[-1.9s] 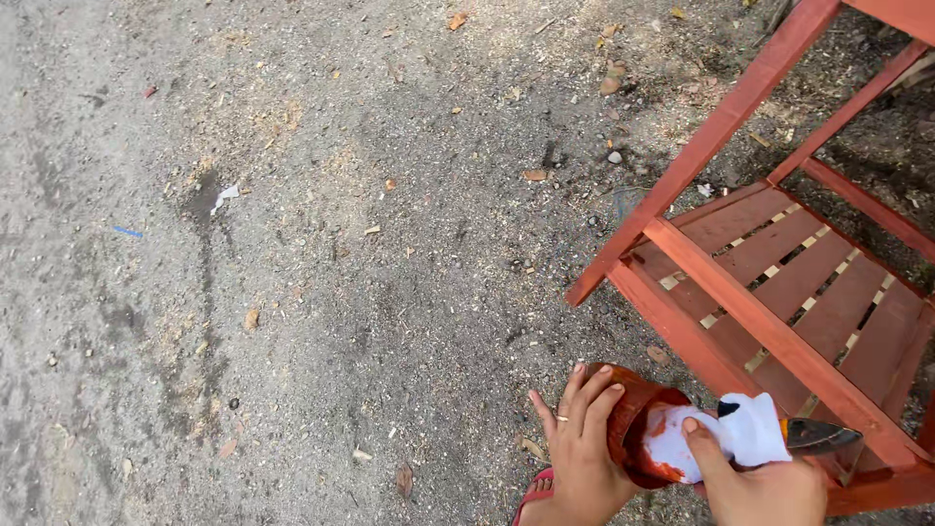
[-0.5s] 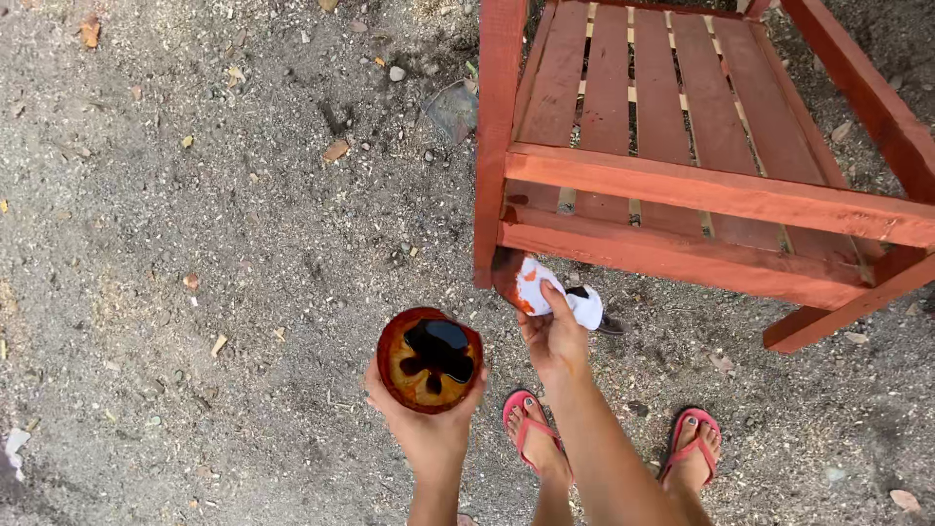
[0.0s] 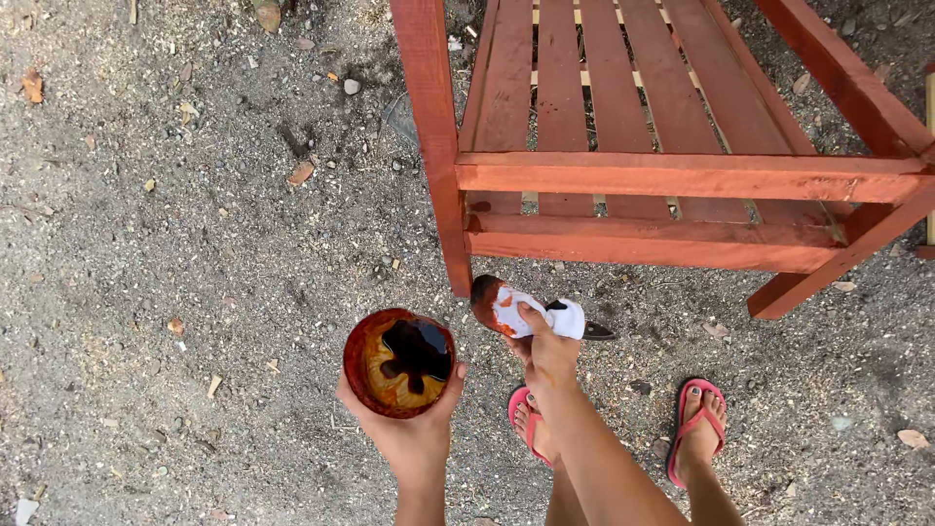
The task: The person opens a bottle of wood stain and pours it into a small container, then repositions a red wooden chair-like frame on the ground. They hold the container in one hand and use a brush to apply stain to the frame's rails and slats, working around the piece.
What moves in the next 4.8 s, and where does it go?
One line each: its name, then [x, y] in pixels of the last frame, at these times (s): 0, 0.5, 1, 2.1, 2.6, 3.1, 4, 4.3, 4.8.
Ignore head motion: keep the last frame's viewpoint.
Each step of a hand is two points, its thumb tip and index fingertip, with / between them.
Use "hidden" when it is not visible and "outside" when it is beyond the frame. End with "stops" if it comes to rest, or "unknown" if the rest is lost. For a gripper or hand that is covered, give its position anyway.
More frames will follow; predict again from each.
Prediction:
small plastic stain container: [399, 364] [388, 365] [383, 370] [397, 365] [397, 392] [360, 504] hidden hidden hidden
paintbrush wrapped in white cloth: [536, 313] [539, 296] [541, 292] [557, 334] [729, 346] hidden hidden hidden hidden
left hand: [460, 365]/[362, 350] [452, 368]/[353, 352] [448, 373]/[347, 357] [463, 368]/[354, 351] [474, 419]/[307, 363] outside/[120, 398] unknown
right hand: [526, 303]/[538, 299] [522, 289]/[537, 287] [530, 279]/[533, 277] [536, 334]/[546, 326] [709, 348]/[732, 306] unknown

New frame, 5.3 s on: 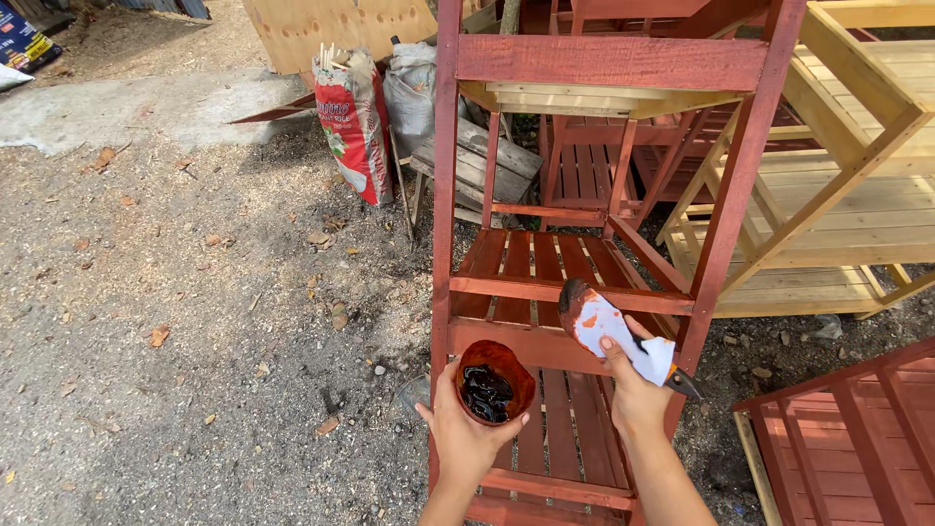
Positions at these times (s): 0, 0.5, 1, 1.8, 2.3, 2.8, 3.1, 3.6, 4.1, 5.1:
small plastic stain container: [492, 384] [479, 384] [450, 382] [444, 374] [424, 375] [425, 371] [420, 365] [427, 361] [461, 356] [543, 365]
paintbrush wrapped in white cloth: [619, 336] [710, 351] [557, 332] [563, 326] [509, 323] [503, 328] [540, 342] [527, 345] [540, 339] [680, 370]
left hand: [525, 416]/[458, 361] [512, 416]/[452, 362] [485, 412]/[424, 363] [481, 401]/[417, 354] [463, 400]/[397, 356] [462, 399]/[398, 353] [457, 392]/[395, 345] [462, 389]/[404, 337] [498, 388]/[437, 336] [576, 404]/[520, 340]
right hand: [606, 339]/[624, 317] [689, 350]/[713, 333] [553, 347]/[546, 317] [564, 343]/[552, 309] [510, 336]/[499, 307] [506, 342]/[486, 313] [544, 357]/[521, 330] [530, 359]/[515, 337] [546, 349]/[527, 330] [679, 378]/[688, 351]

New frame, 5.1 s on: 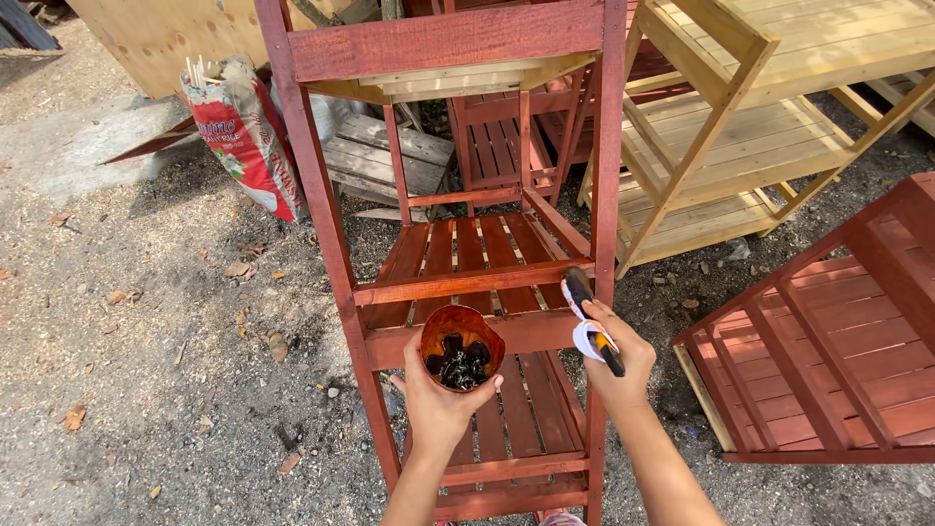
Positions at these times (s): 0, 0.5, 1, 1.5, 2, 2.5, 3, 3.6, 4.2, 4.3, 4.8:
small plastic stain container: [460, 349] [470, 348] [447, 353] [449, 353] [452, 351] [395, 378] [344, 404] [342, 376] [330, 382] [329, 382] [314, 388]
paintbrush wrapped in white cloth: [589, 321] [602, 325] [550, 328] [627, 341] [612, 300] [556, 293] [431, 301] [374, 323] [387, 330] [398, 334] [444, 348]
left hand: [499, 379]/[433, 330] [509, 379]/[442, 328] [487, 381]/[420, 334] [490, 380]/[422, 337] [493, 379]/[420, 333] [440, 396]/[361, 367] [392, 415]/[306, 398] [386, 387]/[297, 361] [361, 385]/[296, 373] [337, 392]/[284, 369] [360, 390]/[269, 391]
right hand: [590, 329]/[592, 302] [586, 330]/[593, 306] [544, 331]/[552, 308] [618, 342]/[622, 322] [599, 305]/[611, 285] [542, 299]/[549, 280] [420, 305]/[425, 284] [359, 351]/[368, 320] [365, 345]/[379, 338] [382, 340]/[390, 331] [449, 339]/[454, 332]

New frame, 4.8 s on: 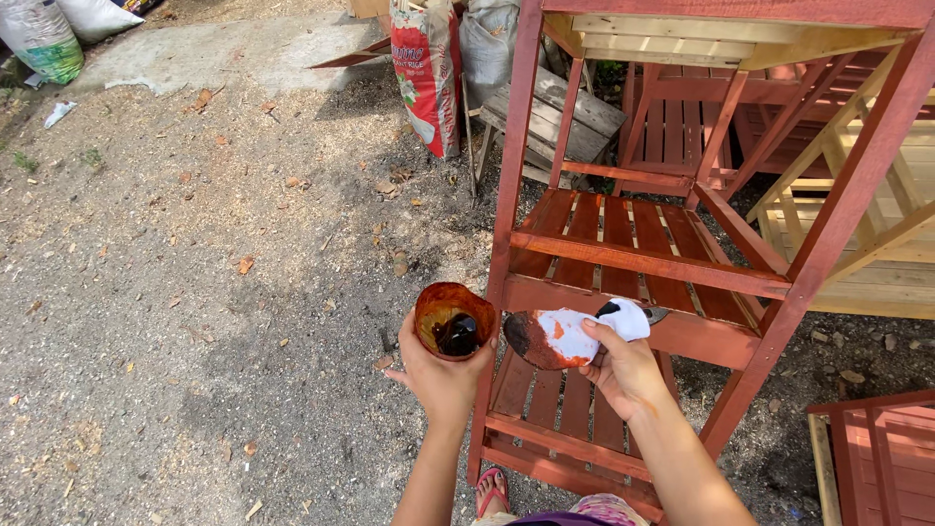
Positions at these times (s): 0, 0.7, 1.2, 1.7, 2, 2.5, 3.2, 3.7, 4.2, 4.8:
small plastic stain container: [453, 321] [446, 345] [449, 339] [447, 342] [444, 346] [454, 341] [453, 339] [441, 342] [428, 343] [429, 337]
paintbrush wrapped in white cloth: [580, 330] [564, 286] [556, 295] [559, 285] [557, 278] [554, 278] [555, 276] [519, 279] [526, 179] [552, 305]
left hand: [492, 339]/[416, 309] [485, 365]/[410, 335] [487, 361]/[412, 327] [487, 363]/[411, 330] [485, 368]/[408, 335] [490, 364]/[418, 328] [491, 359]/[416, 325] [482, 360]/[402, 330] [472, 361]/[391, 332] [473, 356]/[394, 325]
right hand: [590, 323]/[595, 318] [561, 277]/[563, 279] [556, 286]/[556, 291] [554, 273]/[558, 281] [550, 266]/[561, 270] [547, 271]/[554, 276] [548, 265]/[553, 270] [520, 286]/[521, 264] [534, 196]/[522, 168] [543, 306]/[548, 294]

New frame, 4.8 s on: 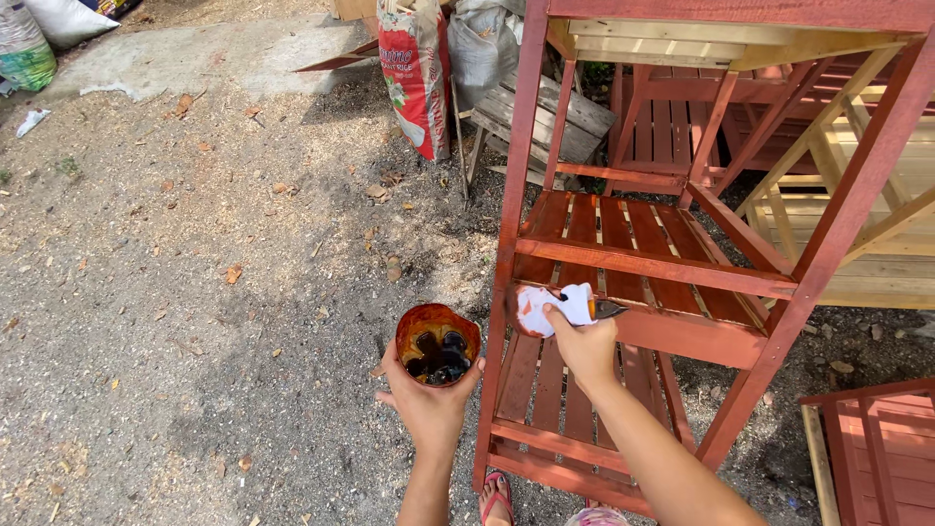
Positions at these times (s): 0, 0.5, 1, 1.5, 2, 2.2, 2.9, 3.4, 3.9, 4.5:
small plastic stain container: [437, 345] [454, 348] [458, 339] [473, 340] [546, 341] [571, 346] [557, 358] [556, 352] [559, 358] [550, 367]
paintbrush wrapped in white cloth: [557, 308] [574, 278] [599, 286] [580, 295] [698, 361] [712, 375] [706, 342] [696, 333] [711, 308] [711, 330]
left hand: [482, 362]/[401, 334] [498, 367]/[419, 336] [505, 357]/[427, 326] [517, 363]/[437, 328] [583, 372]/[513, 317] [607, 379]/[535, 321] [594, 390]/[521, 333] [595, 385]/[522, 326] [597, 391]/[522, 331] [588, 404]/[518, 341]
right hand: [548, 309]/[553, 297] [569, 264]/[568, 276] [594, 272]/[593, 280] [578, 285]/[580, 292] [699, 379]/[705, 353] [716, 380]/[718, 349] [700, 340]/[719, 323] [698, 334]/[710, 318] [723, 325]/[723, 324] [717, 326]/[725, 313]

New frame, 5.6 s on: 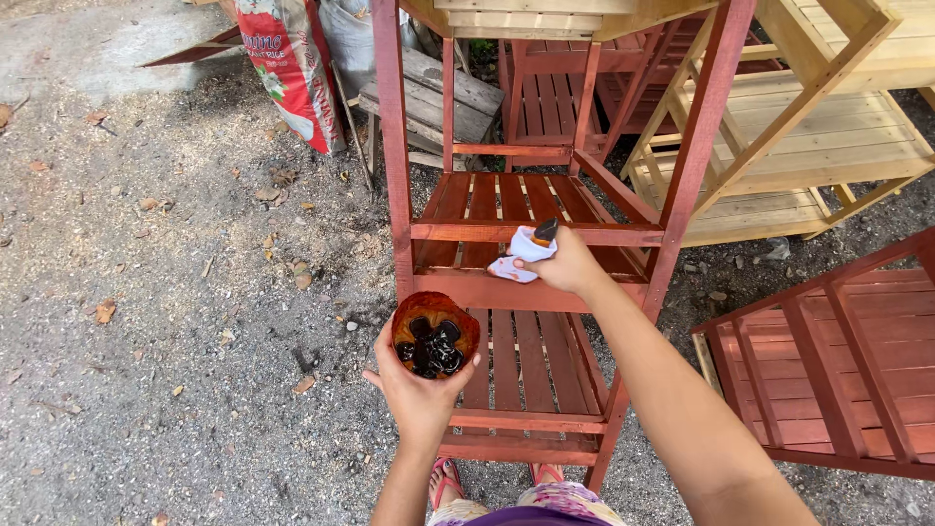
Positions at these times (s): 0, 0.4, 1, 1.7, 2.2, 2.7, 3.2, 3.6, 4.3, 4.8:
small plastic stain container: [434, 336] [440, 331] [404, 343] [392, 342] [392, 336] [401, 320] [429, 309] [451, 313] [448, 309] [407, 320]
paintbrush wrapped in white cloth: [524, 253] [654, 258] [479, 240] [465, 244] [476, 255] [507, 266] [541, 234] [460, 276] [481, 267] [543, 252]
left hand: [478, 358]/[397, 317] [485, 352]/[404, 310] [448, 361]/[366, 328] [438, 357]/[351, 330] [438, 351]/[352, 324] [445, 337]/[362, 308] [468, 330]/[384, 289] [498, 326]/[413, 276] [471, 328]/[406, 277] [445, 343]/[364, 307]
right hand: [508, 264]/[518, 245] [636, 271]/[632, 254] [480, 257]/[473, 234] [452, 253]/[464, 228] [467, 268]/[470, 240] [526, 273]/[498, 261] [528, 259]/[546, 224] [454, 298]/[455, 273] [467, 283]/[475, 260] [543, 242]/[545, 237]

